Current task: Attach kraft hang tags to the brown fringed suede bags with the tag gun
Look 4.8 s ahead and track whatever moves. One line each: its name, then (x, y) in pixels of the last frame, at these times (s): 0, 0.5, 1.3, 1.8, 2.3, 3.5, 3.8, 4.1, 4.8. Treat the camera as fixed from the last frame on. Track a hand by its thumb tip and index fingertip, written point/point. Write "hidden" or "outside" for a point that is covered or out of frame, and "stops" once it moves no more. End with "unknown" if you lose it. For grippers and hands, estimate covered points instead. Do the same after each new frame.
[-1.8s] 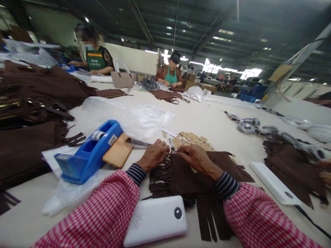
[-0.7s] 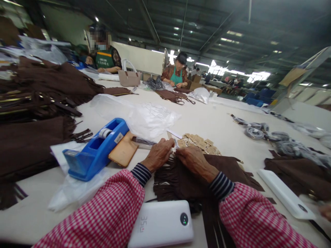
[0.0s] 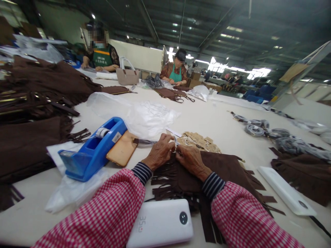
brown fringed suede bag: (202, 180) (203, 180) (203, 179) (202, 178) (203, 178) (202, 179) (204, 178) (205, 177) (213, 181)
kraft hang tag with string: hidden hidden hidden (187, 160) (184, 157) (166, 142) (162, 138) (152, 134) (152, 153)
left hand: (170, 150)/(175, 151) (174, 152)/(174, 152) (175, 140)/(174, 142) (177, 146)/(178, 149) (177, 142)/(176, 147) (175, 146)/(182, 139) (162, 135)/(163, 128) (150, 129)/(149, 124) (184, 162)/(174, 168)
right hand: (178, 152)/(178, 152) (180, 151)/(178, 152) (176, 144)/(175, 148) (178, 142)/(177, 146) (183, 149)/(183, 152) (178, 144)/(177, 135) (197, 149)/(196, 146) (211, 163)/(208, 162) (226, 164)/(222, 165)

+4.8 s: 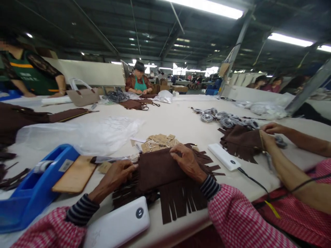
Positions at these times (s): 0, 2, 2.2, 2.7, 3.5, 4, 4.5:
brown fringed suede bag: (164, 171) (126, 174) (126, 174) (126, 174) (159, 164) (141, 157) (149, 145)
left hand: (140, 165)/(134, 173) (83, 179)/(86, 150) (48, 209)/(50, 169) (86, 205)/(80, 172) (134, 162)/(132, 153) (124, 160)/(122, 147) (115, 150)/(117, 144)
right hand: (175, 153)/(173, 155) (129, 164)/(131, 143) (104, 172)/(111, 146) (97, 175)/(104, 161) (182, 153)/(185, 156) unknown

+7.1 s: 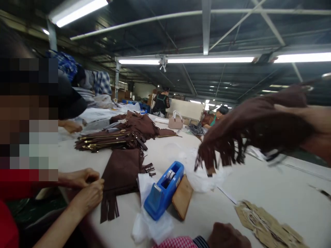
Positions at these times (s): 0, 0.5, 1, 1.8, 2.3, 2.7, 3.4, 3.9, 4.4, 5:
brown fringed suede bag: hidden hidden hidden hidden hidden outside (302, 198) outside outside outside

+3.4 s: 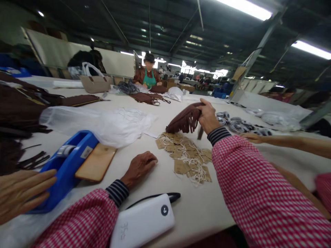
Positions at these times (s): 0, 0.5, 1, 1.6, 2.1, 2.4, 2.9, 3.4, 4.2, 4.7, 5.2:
brown fringed suede bag: (187, 117) (174, 183) (179, 174) (193, 169) (236, 165) (229, 180) (220, 200) (186, 188) (189, 195) (177, 175) (177, 178)
left hand: (157, 161)/(157, 164) (143, 154)/(154, 157) (156, 165)/(158, 150) (150, 155)/(151, 146) (149, 146)/(151, 150) (151, 143)/(154, 147) (160, 145)/(170, 152) (166, 170)/(164, 151) (166, 205)/(186, 180) (157, 156)/(156, 149) (152, 147)/(153, 150)
right hand: (198, 105)/(201, 99) (208, 160)/(208, 138) (208, 171)/(209, 154) (218, 161)/(226, 136) (236, 141)/(241, 121) unknown

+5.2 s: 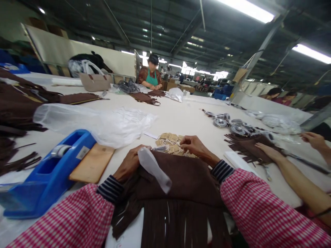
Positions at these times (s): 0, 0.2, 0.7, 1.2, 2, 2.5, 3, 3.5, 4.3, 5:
brown fringed suede bag: (178, 183) (175, 180) (177, 180) (181, 183) (173, 181) (169, 189) (169, 187) (174, 181) (172, 181) (168, 179)
kraft hang tag with string: hidden hidden hidden (205, 188) (183, 178) (175, 177) (181, 173) (186, 171) (186, 174) (176, 171)
left hand: (152, 148)/(152, 150) (145, 142)/(150, 153) (143, 152)/(134, 164) (153, 175)/(149, 176) (150, 157)/(145, 166) (153, 163)/(153, 164) (152, 161)/(149, 165) (143, 157)/(139, 165) (144, 158)/(148, 157) (145, 153)/(142, 154)
right hand: (181, 147)/(181, 146) (178, 147)/(177, 148) (174, 144)/(177, 147) (189, 137)/(192, 138) (165, 156)/(166, 158) (156, 164)/(161, 168) (152, 165)/(154, 168) (157, 157)/(157, 161) (158, 158)/(157, 162) (155, 153)/(155, 156)

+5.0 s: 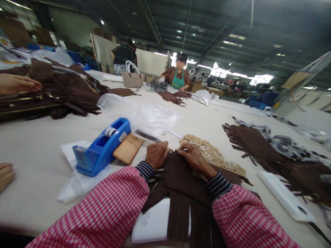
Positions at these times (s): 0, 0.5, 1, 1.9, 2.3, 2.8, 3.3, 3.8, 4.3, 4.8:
kraft hang tag with string: (199, 174) (200, 173) (202, 175) (196, 172) (193, 171) (192, 169) (190, 166) stops
right hand: (179, 151)/(179, 154) (179, 152)/(179, 154) (182, 153)/(181, 155) (178, 151)/(178, 153) (178, 152)/(177, 153) (176, 151)/(177, 154) (178, 149)/(179, 152) (179, 149)/(180, 153) (177, 150)/(175, 152) (171, 147)/(169, 149)

